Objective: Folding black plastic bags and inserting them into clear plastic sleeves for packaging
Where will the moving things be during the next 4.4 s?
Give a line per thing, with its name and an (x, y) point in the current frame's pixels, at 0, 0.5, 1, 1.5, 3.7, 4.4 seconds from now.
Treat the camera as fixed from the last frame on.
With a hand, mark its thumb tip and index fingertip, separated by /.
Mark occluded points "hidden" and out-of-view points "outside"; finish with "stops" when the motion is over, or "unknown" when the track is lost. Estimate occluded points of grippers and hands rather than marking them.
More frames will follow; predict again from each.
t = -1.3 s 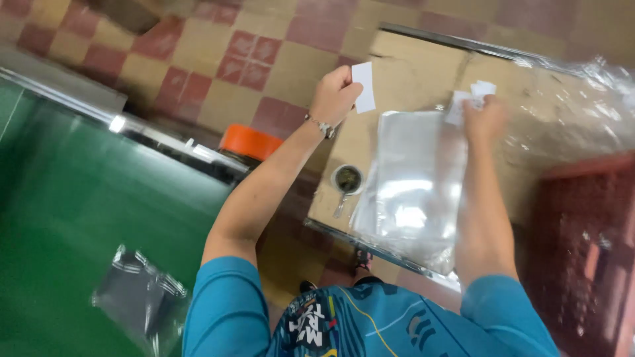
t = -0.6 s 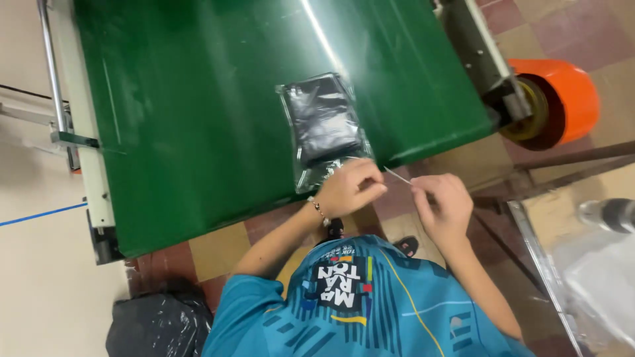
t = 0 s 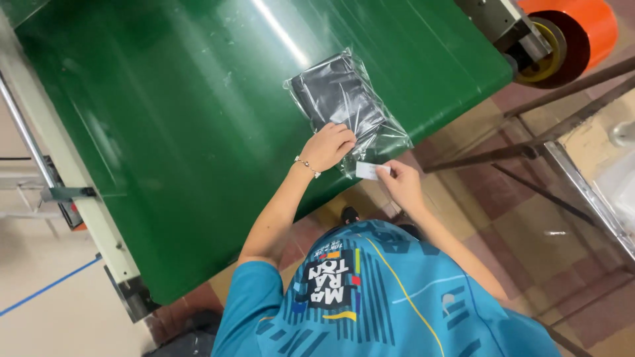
white paper label: (372, 171) (353, 101) (348, 75) hidden hidden hidden
clear sleeve with folded black bag: (342, 107) (341, 101) (345, 110) (455, 155) hidden hidden
metal mate cup with straw: (625, 134) (625, 134) (625, 134) (625, 134) (625, 134) outside
left hand: (354, 143)/(348, 146) (358, 144)/(356, 143) (389, 131)/(404, 111) (477, 148)/(468, 152) (622, 178)/(616, 168) (486, 214)/(482, 220)
right hand: (377, 169)/(380, 172) (355, 114)/(355, 107) (375, 164)/(359, 167) (456, 207)/(452, 158) unknown

